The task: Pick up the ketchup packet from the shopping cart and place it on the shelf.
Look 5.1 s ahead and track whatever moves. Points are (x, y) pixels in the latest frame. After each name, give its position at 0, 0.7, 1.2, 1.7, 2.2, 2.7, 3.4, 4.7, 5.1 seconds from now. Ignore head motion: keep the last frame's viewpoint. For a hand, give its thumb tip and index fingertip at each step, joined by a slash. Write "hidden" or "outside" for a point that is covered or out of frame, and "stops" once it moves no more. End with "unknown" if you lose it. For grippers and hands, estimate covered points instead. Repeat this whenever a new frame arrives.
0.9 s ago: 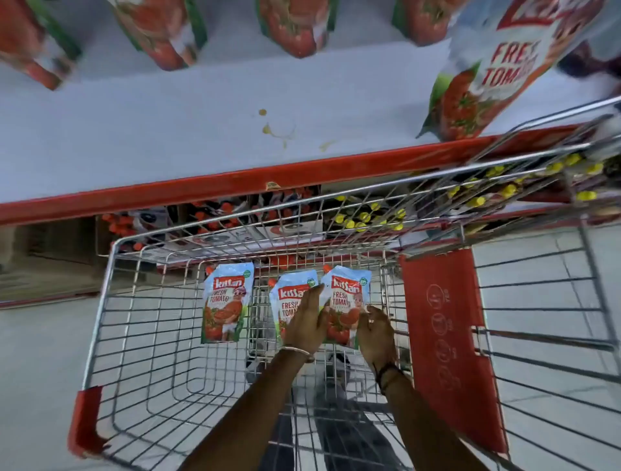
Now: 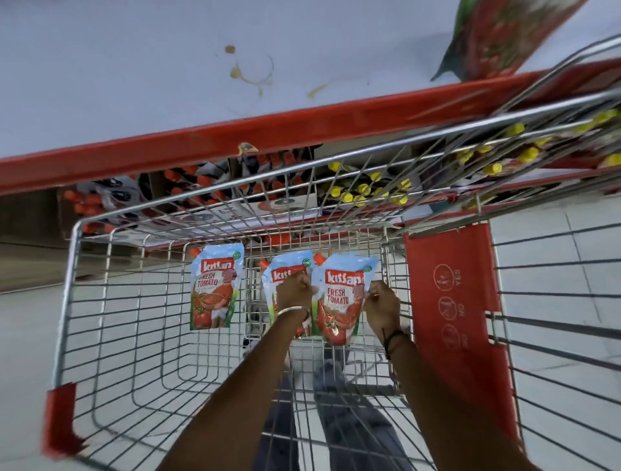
Kissan ketchup pouch: (342, 297) (349, 261) outside outside (280, 26) stops
Kissan ketchup pouch: (285, 286) (285, 286) (285, 286) (285, 286) (285, 286) (285, 286) (290, 296) outside (94, 41)
left hand: (316, 290)/(315, 291) (287, 267)/(270, 288) unknown
right hand: (373, 298)/(366, 299) (430, 240)/(404, 231) outside outside (372, 123)/(383, 72) (324, 304)/(322, 289) (300, 300)/(302, 296) outside outside

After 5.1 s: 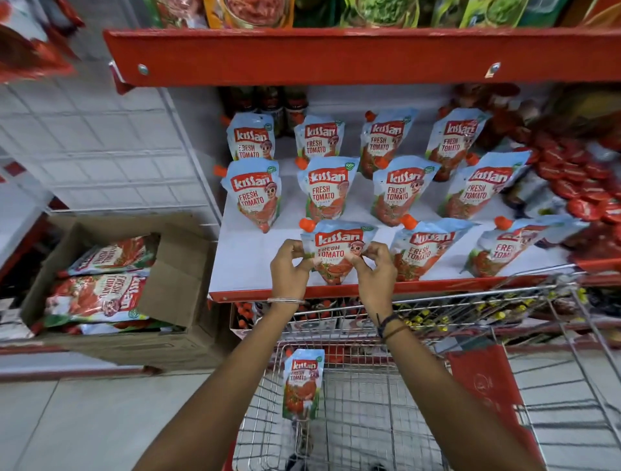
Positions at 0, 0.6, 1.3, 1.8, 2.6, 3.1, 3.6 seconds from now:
Kissan ketchup pouch: (303, 384) (303, 384) (302, 377) (305, 380) (293, 355) (260, 276) (254, 254)
left hand: (316, 258)/(308, 251) (300, 310)/(287, 294) (292, 380)/(286, 383) (295, 385)/(288, 388) (281, 374)/(273, 365) (244, 294)/(231, 288) (240, 268)/(229, 260)
right hand: (349, 252)/(360, 251) (334, 304)/(353, 290) (312, 388)/(317, 388) (311, 384)/(309, 386) (308, 365)/(315, 357) (272, 277)/(287, 269) (271, 258)/(283, 249)

